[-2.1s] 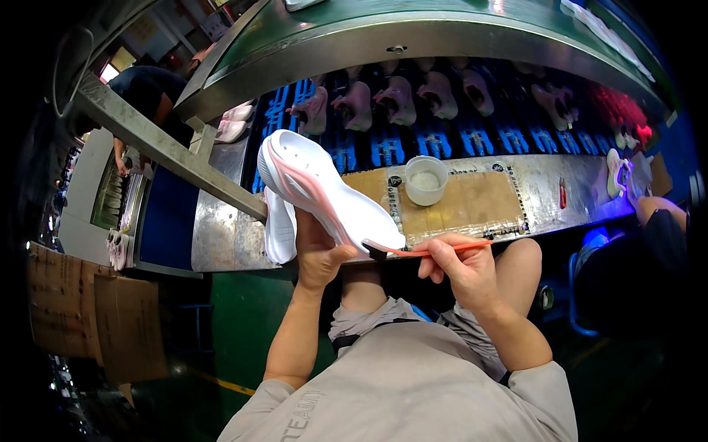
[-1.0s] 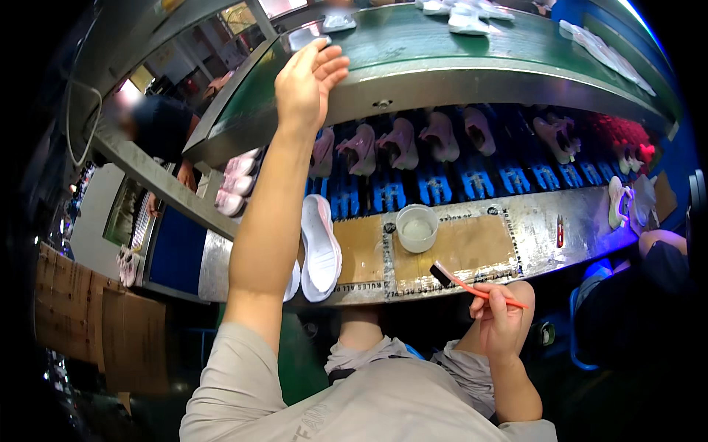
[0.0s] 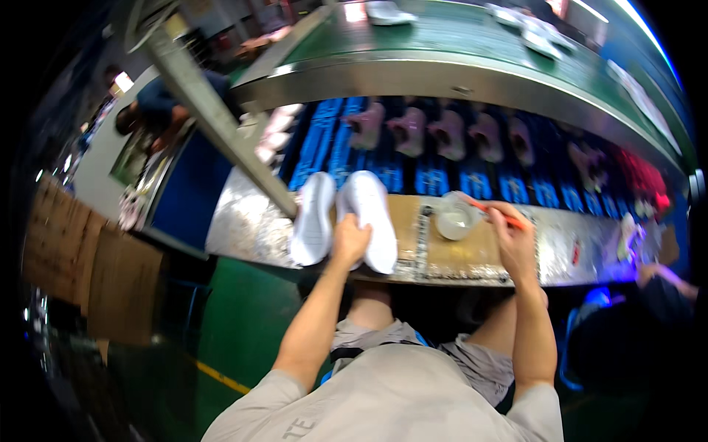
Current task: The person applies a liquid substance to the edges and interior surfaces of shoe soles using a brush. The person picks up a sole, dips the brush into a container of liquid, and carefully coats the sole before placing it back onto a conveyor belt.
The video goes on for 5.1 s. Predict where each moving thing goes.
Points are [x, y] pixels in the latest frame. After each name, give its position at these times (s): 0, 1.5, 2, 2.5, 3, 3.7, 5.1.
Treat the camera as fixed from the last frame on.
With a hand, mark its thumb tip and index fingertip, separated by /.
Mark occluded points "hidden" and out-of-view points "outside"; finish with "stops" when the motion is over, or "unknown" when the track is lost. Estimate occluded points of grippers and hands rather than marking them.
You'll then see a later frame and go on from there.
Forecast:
orange-handled brush: [490, 211] [457, 264] [459, 293] [458, 303] [508, 256] [497, 274] [474, 231]
white and pink shoe sole: [371, 221] [360, 214] [388, 277] [389, 251] [416, 214] [405, 15] [405, 15]
white and pink shoe sole: [313, 219] [313, 219] [313, 219] [313, 219] [313, 219] [313, 219] [384, 274]
left hand: [368, 226]/[357, 225] [382, 264]/[382, 209] [394, 262]/[386, 227] [393, 240]/[384, 213] [381, 255]/[408, 216] [347, 124]/[345, 127] [353, 256]/[396, 257]
right hand: [493, 211]/[489, 207] [462, 264]/[453, 265] [461, 294]/[448, 292] [459, 296]/[437, 300] [527, 262]/[512, 252] [510, 276]/[498, 269] [479, 232]/[468, 231]

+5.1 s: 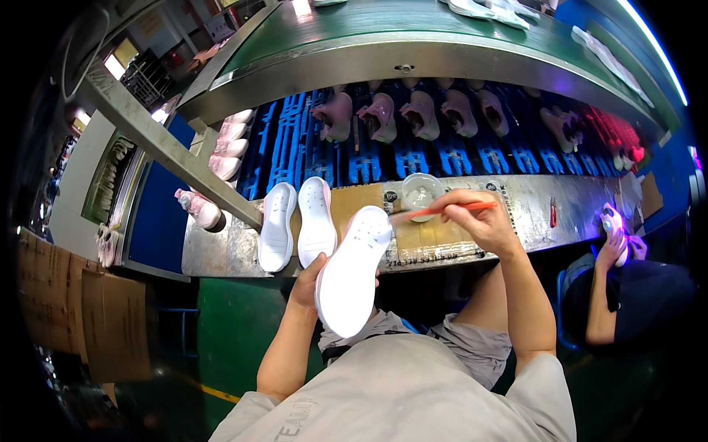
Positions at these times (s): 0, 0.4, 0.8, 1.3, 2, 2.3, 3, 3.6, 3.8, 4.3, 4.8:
orange-handled brush: [442, 210] [433, 213] [419, 263] [418, 264] [485, 229] [476, 248] [457, 205] [432, 183] [442, 186] [404, 229] [414, 248]
white and pink shoe sole: [353, 271] [356, 285] [340, 227] [323, 205] [360, 245] outside [297, 13] [297, 13] [297, 13] hidden hidden
white and pink shoe sole: [316, 222] [316, 222] [316, 222] [316, 222] [316, 222] [316, 222] [314, 219] [323, 253] [320, 243] [344, 235] [302, 221]
left hand: [321, 256]/[367, 249] [325, 260]/[381, 271] [311, 233]/[339, 199] [343, 249]/[311, 183] [328, 235]/[374, 228] [286, 16]/[323, 8] [324, 233]/[294, 213] [297, 263]/[333, 245] [306, 263]/[330, 240] [327, 261]/[355, 229] [343, 265]/[321, 214]
right hand: [448, 210]/[437, 210] [437, 210]/[428, 214] [427, 263]/[416, 261] [423, 259]/[409, 266] [506, 231]/[488, 225] [495, 246]/[477, 242] [463, 203]/[455, 200] [433, 180]/[434, 183] [444, 183]/[442, 185] [410, 234]/[400, 227] [418, 249]/[409, 249]

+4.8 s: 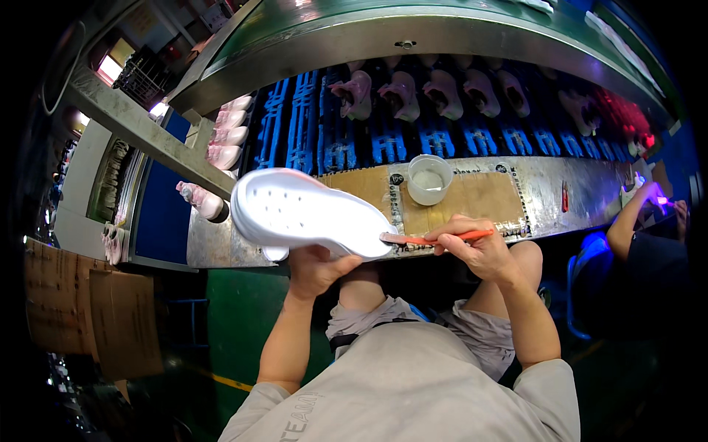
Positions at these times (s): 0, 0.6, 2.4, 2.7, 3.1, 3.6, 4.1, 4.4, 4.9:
orange-handled brush: [436, 239] [430, 286] [480, 209] [448, 174] [444, 167] [460, 193] [428, 216] [435, 214] [430, 262]
white and pink shoe sole: [312, 215] [357, 244] outside outside outside hidden hidden hidden hidden
white and pink shoe sole: [274, 253] [274, 253] [282, 210] [278, 214] [296, 216] [335, 227] [358, 287] [355, 266] [338, 213]
left hand: [360, 260]/[332, 203] [378, 242]/[364, 204] [280, 202]/[263, 198] [285, 221]/[266, 215] [285, 222]/[294, 210] [300, 241]/[337, 220] [311, 273]/[376, 273] [311, 262]/[370, 250] [324, 250]/[336, 196]
right hand: [440, 240]/[430, 239] [435, 284]/[419, 284] [486, 215]/[475, 209] [457, 172]/[454, 175] [447, 166]/[446, 167] [464, 192]/[454, 189] [431, 218]/[421, 217] [438, 215]/[432, 216] [434, 264]/[426, 259]

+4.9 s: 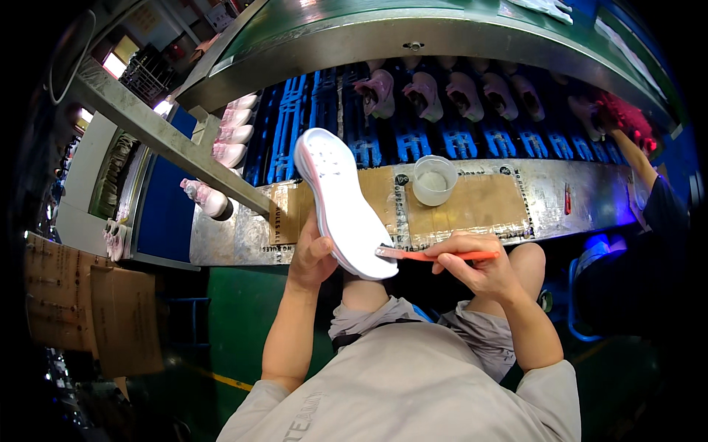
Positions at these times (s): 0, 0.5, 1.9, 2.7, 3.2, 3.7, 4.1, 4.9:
orange-handled brush: [436, 256] [428, 253] [459, 226] [460, 150] [486, 151] [483, 157] [482, 156] [464, 176]
white and pink shoe sole: [344, 204] [338, 191] outside hidden hidden hidden hidden hidden
left hand: [329, 242]/[341, 192] [369, 260]/[334, 182] [309, 30]/[334, 24] [364, 283]/[355, 290] [377, 273]/[363, 281] [380, 275]/[365, 285] [377, 273]/[363, 282] [376, 272]/[357, 276]
right hand: [440, 258]/[432, 254] [439, 240]/[418, 252] [483, 227]/[474, 219] [473, 153]/[464, 144] [490, 154]/[483, 145] [485, 161]/[478, 151] [485, 160]/[478, 150] [466, 179]/[460, 165]

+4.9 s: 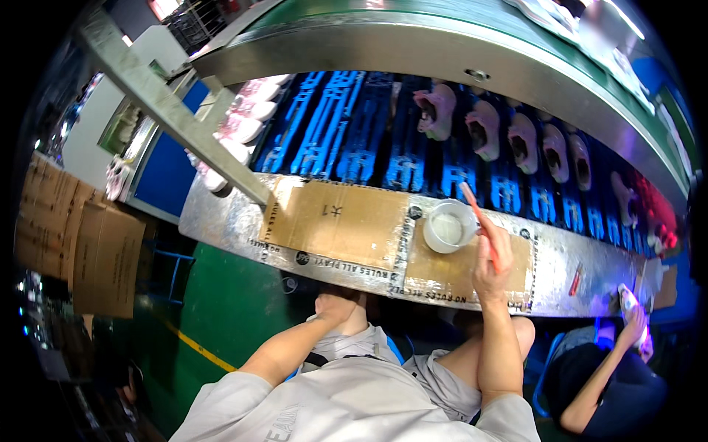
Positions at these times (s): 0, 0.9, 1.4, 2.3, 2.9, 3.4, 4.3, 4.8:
orange-handled brush: [481, 223] [464, 230] stops
left hand: [361, 293]/[340, 290] [356, 295]/[340, 285] [353, 290]/[338, 279] [352, 290]/[335, 282] [344, 291]/[328, 281] [352, 292]/[339, 278] [352, 292]/[335, 282] [352, 293]/[333, 288]
right hand: [485, 235]/[483, 218] [426, 313]/[429, 290] [386, 328]/[387, 326] stops

